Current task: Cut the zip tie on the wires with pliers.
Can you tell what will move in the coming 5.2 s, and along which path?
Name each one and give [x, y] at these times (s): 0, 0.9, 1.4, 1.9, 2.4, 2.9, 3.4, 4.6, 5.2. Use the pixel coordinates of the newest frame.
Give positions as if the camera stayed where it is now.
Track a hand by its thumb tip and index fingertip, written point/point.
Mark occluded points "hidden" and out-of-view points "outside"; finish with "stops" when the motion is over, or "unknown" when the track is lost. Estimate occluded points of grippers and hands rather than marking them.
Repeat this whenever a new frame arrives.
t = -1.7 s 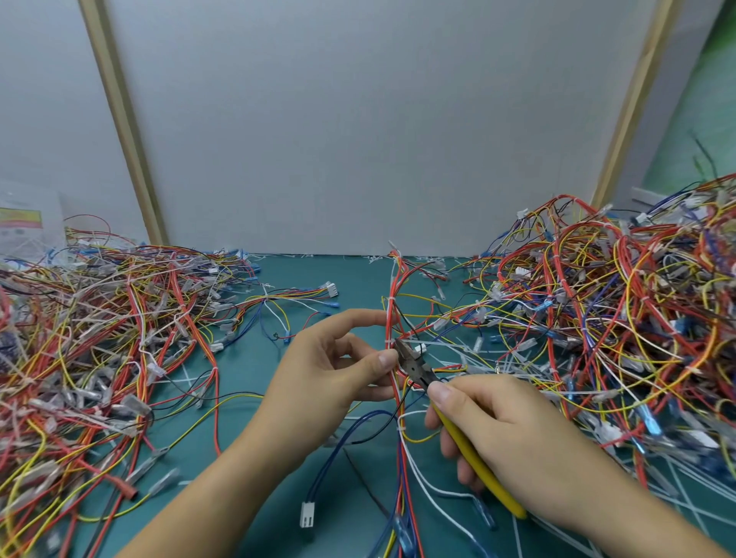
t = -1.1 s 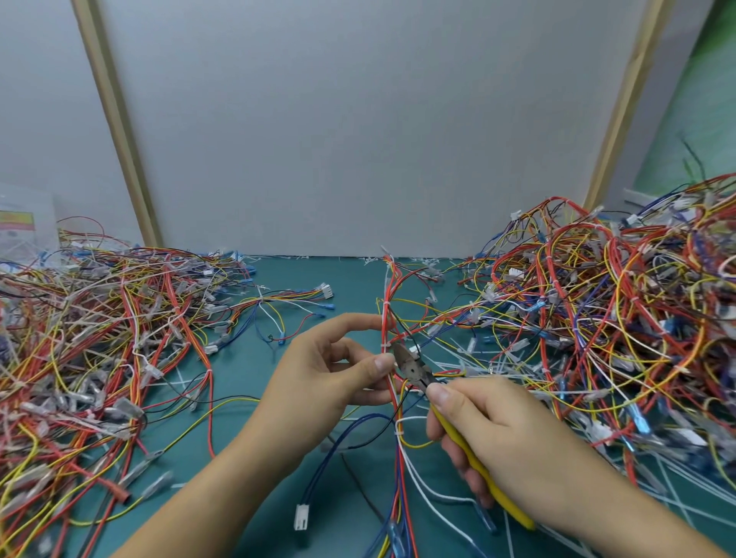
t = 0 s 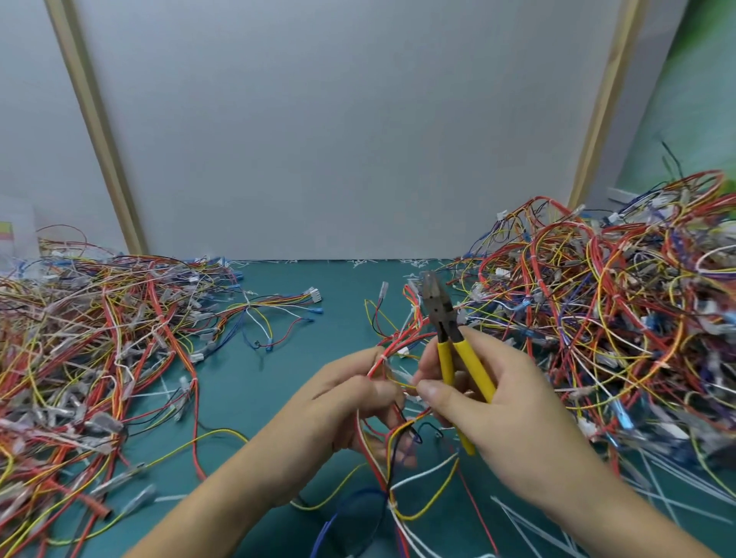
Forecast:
yellow-handled cutting pliers: [454, 345] [472, 345] [447, 353] [435, 420] [432, 424] [432, 425] [434, 427] [509, 312] [452, 354]
red multicolored wire harness: [374, 403] [385, 402] [378, 393] [369, 374] [371, 376] [373, 377] [375, 380] [406, 373] [414, 433]
left hand: [396, 400]/[406, 405] [401, 401]/[401, 403] [383, 386]/[386, 370] [373, 362]/[374, 339] [376, 366]/[377, 342] [379, 369]/[378, 347] [383, 369]/[380, 348] [403, 391]/[390, 393] [403, 355]/[398, 374]
right hand: [418, 381]/[423, 372] [430, 384]/[442, 361] [460, 326]/[430, 373] [421, 386]/[425, 446] [418, 387]/[422, 452] [416, 388]/[420, 449] [418, 388]/[427, 449] [465, 333]/[456, 319] [408, 403]/[417, 387]

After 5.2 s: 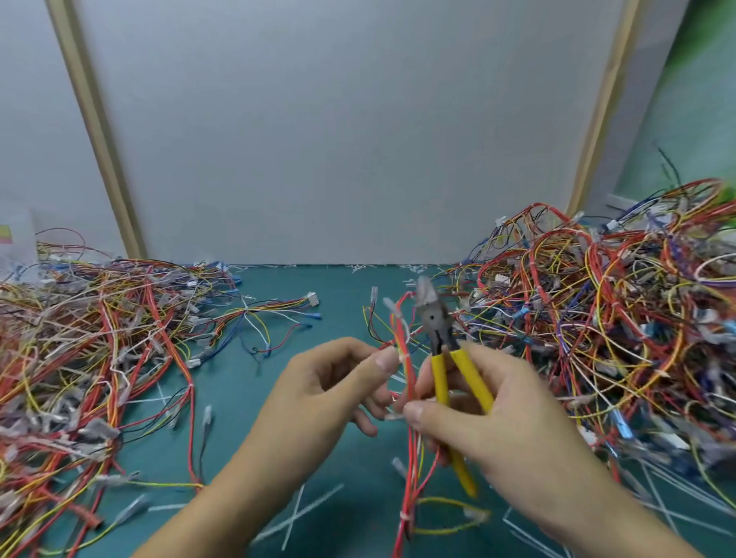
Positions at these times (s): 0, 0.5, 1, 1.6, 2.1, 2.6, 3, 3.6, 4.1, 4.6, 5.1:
yellow-handled cutting pliers: [451, 362] [467, 344] [441, 366] [417, 362] [399, 386] [401, 406] [402, 408] [404, 406] [408, 407] [407, 405] [410, 410]
red multicolored wire harness: [412, 443] [357, 444] [365, 453] [369, 438] [357, 419] [354, 428] [343, 429] [346, 428] [351, 426] stops
left hand: [401, 363]/[396, 382] [372, 373]/[379, 390] [378, 393]/[377, 406] [369, 375]/[375, 363] [351, 347]/[362, 321] [362, 350]/[368, 327] [357, 350]/[367, 317] [358, 352]/[371, 319] [360, 354]/[374, 320] [360, 355]/[371, 320] [363, 354]/[376, 323]
right hand: [406, 413]/[415, 396] [422, 371]/[428, 357] [407, 388]/[415, 385] [426, 347]/[401, 373] [400, 376]/[404, 416] [402, 377]/[385, 422] [401, 372]/[383, 426] [404, 371]/[389, 424] [406, 370]/[393, 424] [405, 369]/[392, 419] [404, 370]/[402, 430]

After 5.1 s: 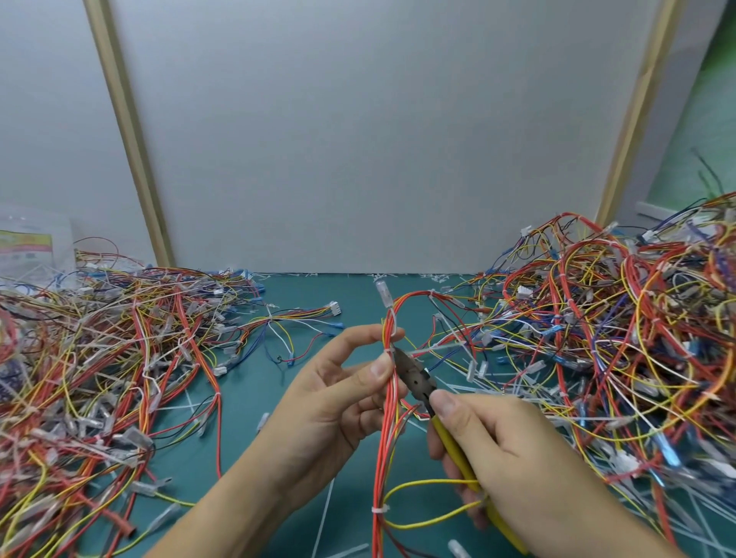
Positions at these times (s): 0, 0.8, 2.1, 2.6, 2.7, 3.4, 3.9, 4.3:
yellow-handled cutting pliers: [443, 428] [509, 352] [465, 392] [466, 387] [469, 383] [463, 447] [473, 459] [471, 461]
red multicolored wire harness: [385, 443] [424, 472] [396, 478] [401, 479] [403, 478] [400, 450] stops
left hand: [394, 370]/[407, 337] [433, 439]/[428, 414] [435, 428]/[430, 440] [430, 433]/[425, 439] [426, 444]/[429, 437] [407, 398]/[404, 377] [403, 403]/[399, 370] [403, 404]/[399, 371]
right hand: [437, 387]/[433, 448] [470, 366]/[472, 357] [434, 428]/[440, 416] [433, 421]/[435, 405] [432, 417]/[436, 401] [439, 416]/[453, 472] [445, 423]/[466, 483] [442, 421]/[461, 482]

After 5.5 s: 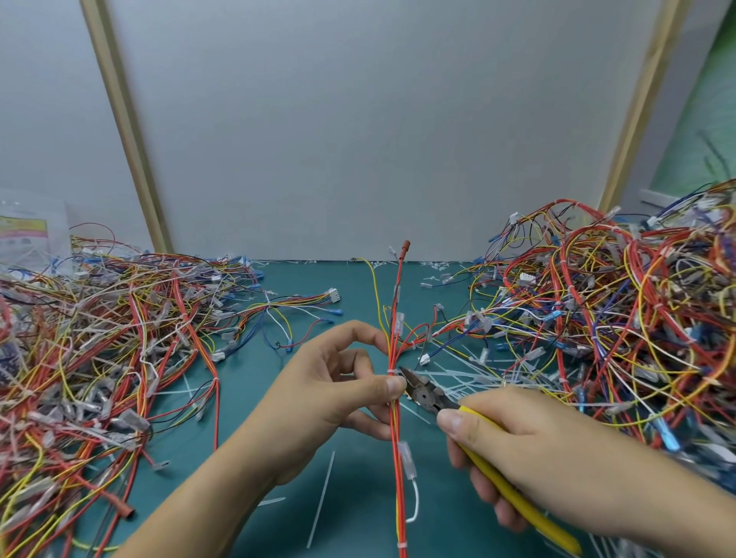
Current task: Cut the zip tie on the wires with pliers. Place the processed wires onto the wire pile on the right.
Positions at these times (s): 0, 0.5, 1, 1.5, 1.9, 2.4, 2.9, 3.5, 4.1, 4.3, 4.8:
yellow-handled cutting pliers: [469, 443] [468, 434] [477, 416] [511, 354] [440, 435] [451, 489] stops
red multicolored wire harness: [396, 431] [396, 429] [391, 428] [393, 437] hidden [406, 393] [440, 521] hidden outside hidden hidden
left hand: [402, 390]/[396, 360] [404, 393]/[398, 361] [401, 388]/[397, 358] [418, 387]/[419, 333] unknown
right hand: [435, 406]/[459, 463] [434, 405]/[451, 449] [445, 386]/[466, 441] [505, 339]/[470, 368] [422, 451]/[434, 401] [411, 479]/[306, 550] unknown

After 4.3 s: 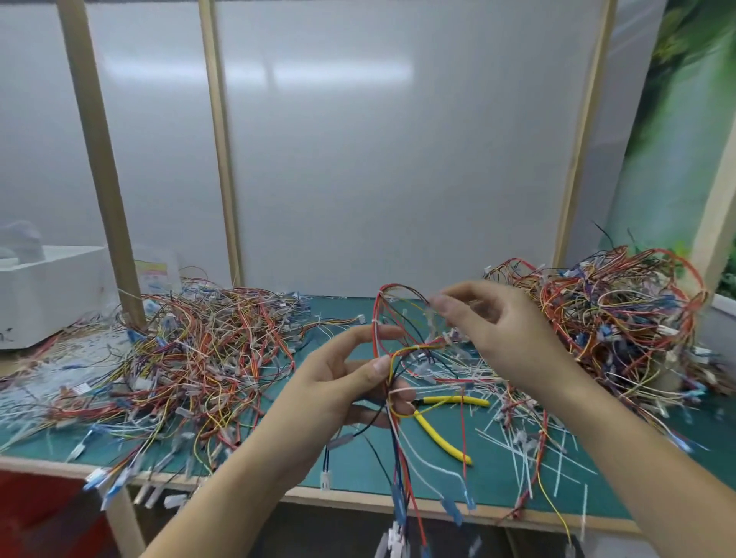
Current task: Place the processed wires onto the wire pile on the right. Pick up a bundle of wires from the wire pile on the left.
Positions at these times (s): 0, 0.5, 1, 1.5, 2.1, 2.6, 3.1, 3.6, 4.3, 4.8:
red multicolored wire harness: [385, 357] [389, 363] [385, 336] [406, 317] [437, 284] [405, 281] [385, 355] [390, 357] [389, 348] [390, 339]
left hand: [391, 359]/[406, 336] [390, 356]/[405, 321] [387, 332]/[386, 308] [384, 311]/[390, 326] [388, 384]/[412, 388] [393, 382]/[405, 369] [387, 362]/[392, 357] [395, 363]/[399, 359] [388, 351]/[392, 345] [386, 332]/[391, 326]
right hand: [436, 297]/[435, 308] [421, 344]/[421, 344] [431, 353]/[418, 361] [442, 379]/[416, 374] [520, 296]/[480, 296] [462, 303]/[448, 306] [392, 362]/[392, 373] [411, 365]/[413, 376] [406, 429]/[418, 383] [418, 405]/[429, 402]

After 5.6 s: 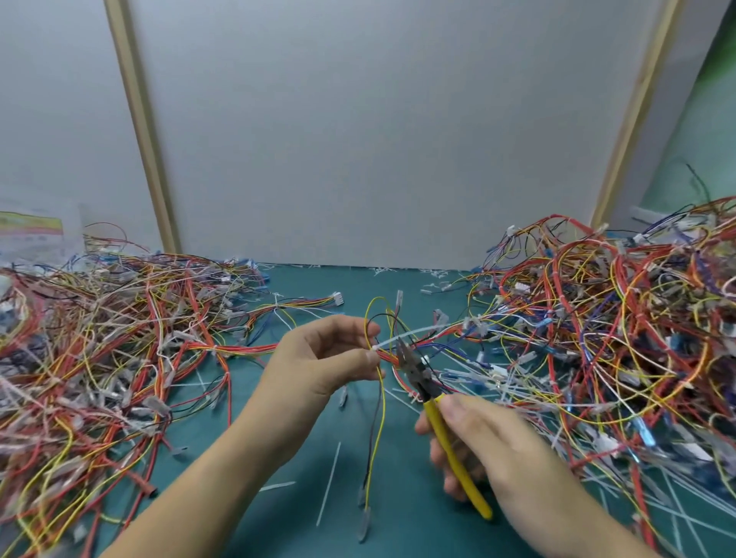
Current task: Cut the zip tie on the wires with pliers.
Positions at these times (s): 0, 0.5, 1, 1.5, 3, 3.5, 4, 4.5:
yellow-handled cutting pliers: [437, 414] [437, 418] [435, 420] [436, 419] [442, 426] [490, 383] [446, 530] outside
red multicolored wire harness: [382, 354] [384, 363] [385, 362] [386, 364] [389, 364] [370, 362] [355, 293] [449, 64]
left hand: [377, 360]/[381, 335] [382, 360]/[387, 338] [384, 364]/[387, 340] [387, 370]/[392, 344] [390, 374]/[395, 348] [345, 332]/[362, 316] [327, 274]/[320, 279] outside
right hand: [447, 397]/[414, 431] [444, 407]/[415, 424] [440, 410]/[414, 423] [441, 411]/[419, 430] [448, 413]/[435, 451] [485, 368]/[465, 401] [421, 541]/[422, 461] [510, 184]/[478, 161]

